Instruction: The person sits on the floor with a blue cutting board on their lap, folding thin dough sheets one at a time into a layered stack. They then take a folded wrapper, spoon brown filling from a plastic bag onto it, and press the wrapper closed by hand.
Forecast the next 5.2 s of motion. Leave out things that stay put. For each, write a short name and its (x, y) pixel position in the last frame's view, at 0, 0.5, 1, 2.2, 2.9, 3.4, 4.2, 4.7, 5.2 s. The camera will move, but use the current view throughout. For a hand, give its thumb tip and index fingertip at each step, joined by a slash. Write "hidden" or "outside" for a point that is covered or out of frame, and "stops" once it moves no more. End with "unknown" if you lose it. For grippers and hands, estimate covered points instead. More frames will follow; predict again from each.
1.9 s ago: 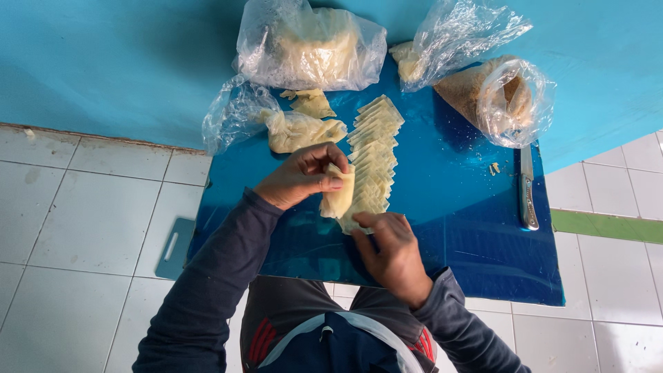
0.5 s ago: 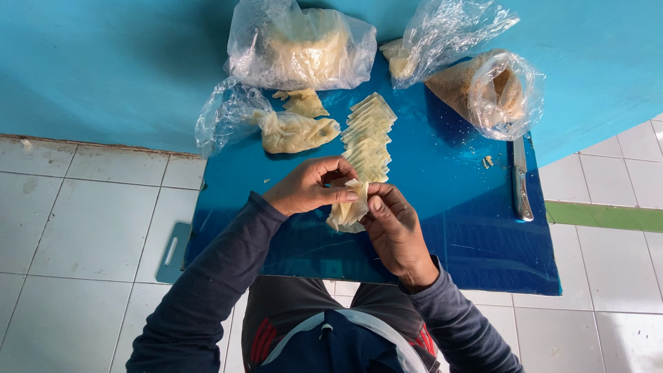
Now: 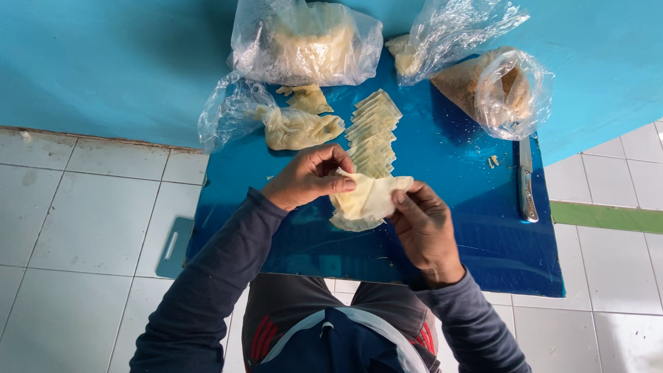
small bunch of thin dough sheets: (353, 197) (336, 180) (335, 177) (357, 203) (351, 191) (338, 187) (336, 182) (354, 185) (356, 172)
thin dough sheet: (388, 195) (407, 191) (353, 215) (354, 229) (354, 229) (354, 229) hidden hidden hidden
thin dough sheet: hidden hidden hidden hidden (401, 199) (394, 208) (353, 224) (355, 236) (355, 236)
left hand: (349, 185)/(348, 174) (339, 170)/(337, 157) (337, 165)/(336, 154) (354, 191)/(367, 187) (345, 183)/(340, 176) (341, 174)/(338, 166) (336, 169)/(333, 160) (341, 176)/(355, 162) (346, 166)/(351, 161)
right hand: (402, 195)/(398, 186) (408, 192)/(413, 185) (356, 237)/(350, 212) (356, 213)/(375, 191) (415, 199)/(412, 191) (400, 210)/(404, 201) (351, 250)/(345, 226) (350, 211)/(367, 179) (376, 170)/(372, 165)

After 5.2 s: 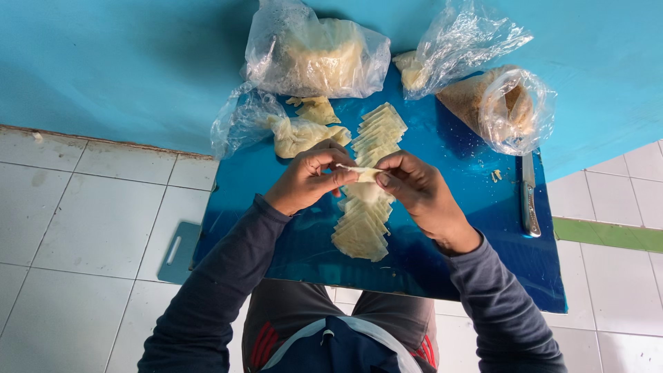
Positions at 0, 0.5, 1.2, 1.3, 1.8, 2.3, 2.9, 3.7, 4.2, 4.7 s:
small bunch of thin dough sheets: (363, 181) (358, 181) (296, 127) (295, 127) (293, 117) (277, 115) (313, 151) (366, 230) (358, 243) (354, 247)
left hand: (353, 175)/(357, 171) (340, 163)/(337, 160) (284, 111)/(286, 110) (285, 108)/(286, 109) (274, 104)/(278, 103) (249, 94)/(255, 88) (313, 131)/(312, 123) (336, 150)/(336, 149) (330, 145)/(331, 143) (321, 137)/(320, 136)
right hand: (382, 180)/(378, 175) (386, 183)/(377, 166) (338, 86)/(336, 80) (321, 81)/(322, 70) (307, 100)/(302, 96) (317, 58)/(314, 54) (318, 149)/(311, 124) (369, 250)/(363, 231) (349, 272)/(344, 247) (346, 276)/(341, 251)

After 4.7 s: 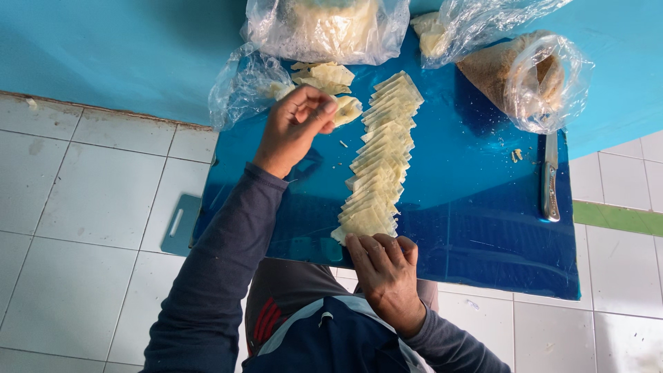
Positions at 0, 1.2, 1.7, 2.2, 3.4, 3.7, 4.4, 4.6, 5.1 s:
clear plastic piping bag of pale paste: (276, 95) (289, 96) (308, 93) (298, 94) (308, 97) (303, 98) (298, 97) (296, 98) (287, 98)
left hand: (332, 107)/(330, 107) (342, 120)/(336, 108) (360, 123)/(356, 98) (342, 121)/(344, 104) (361, 125)/(363, 95) (358, 122)/(355, 111) (356, 119)/(351, 114) (356, 118)/(349, 115) (351, 108)/(345, 103)
right hand: (355, 259)/(350, 233) (429, 117)/(425, 113) (373, 132)/(366, 110) (375, 134)/(362, 106) (381, 134)/(367, 115) (384, 136)/(371, 116) (383, 138)/(371, 118) (383, 138)/(371, 119) (384, 145)/(371, 124)

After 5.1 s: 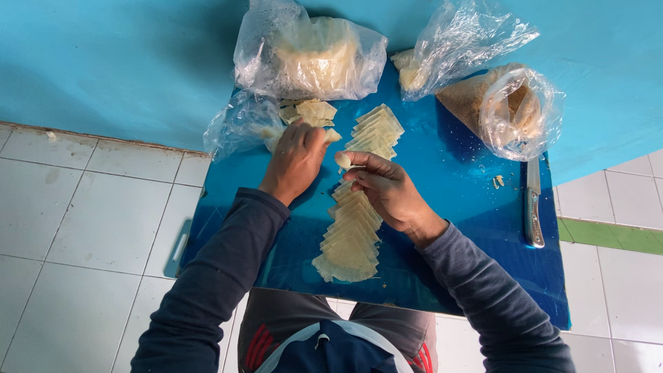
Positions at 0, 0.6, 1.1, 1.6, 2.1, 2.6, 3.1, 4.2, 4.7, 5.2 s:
left hand: (328, 143)/(321, 139) (331, 165)/(330, 134) (340, 220)/(342, 187) (339, 223)/(341, 191) (334, 225)/(341, 191) (336, 231)/(339, 192) (332, 230)/(337, 193) (342, 189)/(353, 157) stops
right hand: (359, 177)/(345, 158) (392, 235)/(375, 206) (373, 268)/(347, 236) (376, 261)/(350, 236) (401, 248)/(360, 234) (372, 261)/(344, 244) (379, 218)/(341, 212) (391, 201)/(353, 187) (410, 185)/(373, 169) (373, 198)/(364, 176)

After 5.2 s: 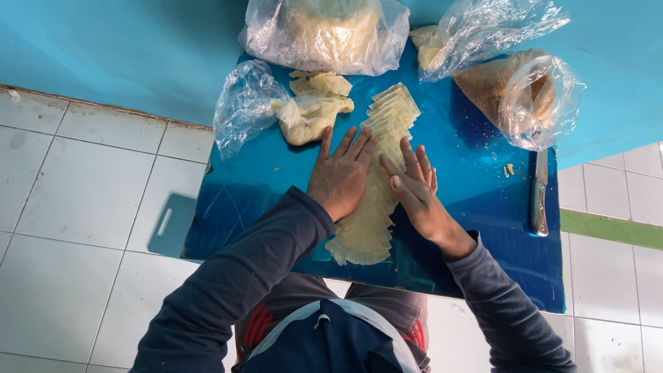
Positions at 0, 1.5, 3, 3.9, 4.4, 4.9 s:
left hand: (356, 169)/(371, 136) (358, 168)/(371, 135) (367, 136)/(378, 108) (367, 136)/(376, 110) (366, 136)/(374, 110) (348, 117)/(354, 89)
right hand: (397, 182)/(384, 159) (392, 166)/(382, 140) (402, 136)/(408, 106) (404, 129)/(400, 105) (426, 118)/(421, 95) (407, 126)/(392, 109)

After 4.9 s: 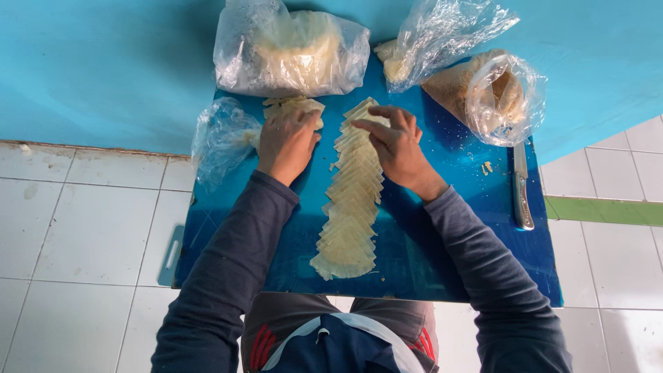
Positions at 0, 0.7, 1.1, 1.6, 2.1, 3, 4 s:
clear plastic piping bag of pale paste: (254, 137) (258, 135) (258, 136) (256, 137) (268, 135) stops
left hand: (317, 137)/(318, 111) (321, 116)/(315, 108) (320, 115)/(313, 108) (308, 112)/(307, 96) (344, 146)/(354, 125) (341, 151)/(348, 127) (346, 146)/(348, 131)
right hand: (373, 139)/(355, 125) (344, 140)/(329, 119) (344, 141)/(329, 123) (369, 139)/(350, 124) (399, 156)/(369, 141) (398, 141)/(375, 125) (394, 117)/(367, 109)

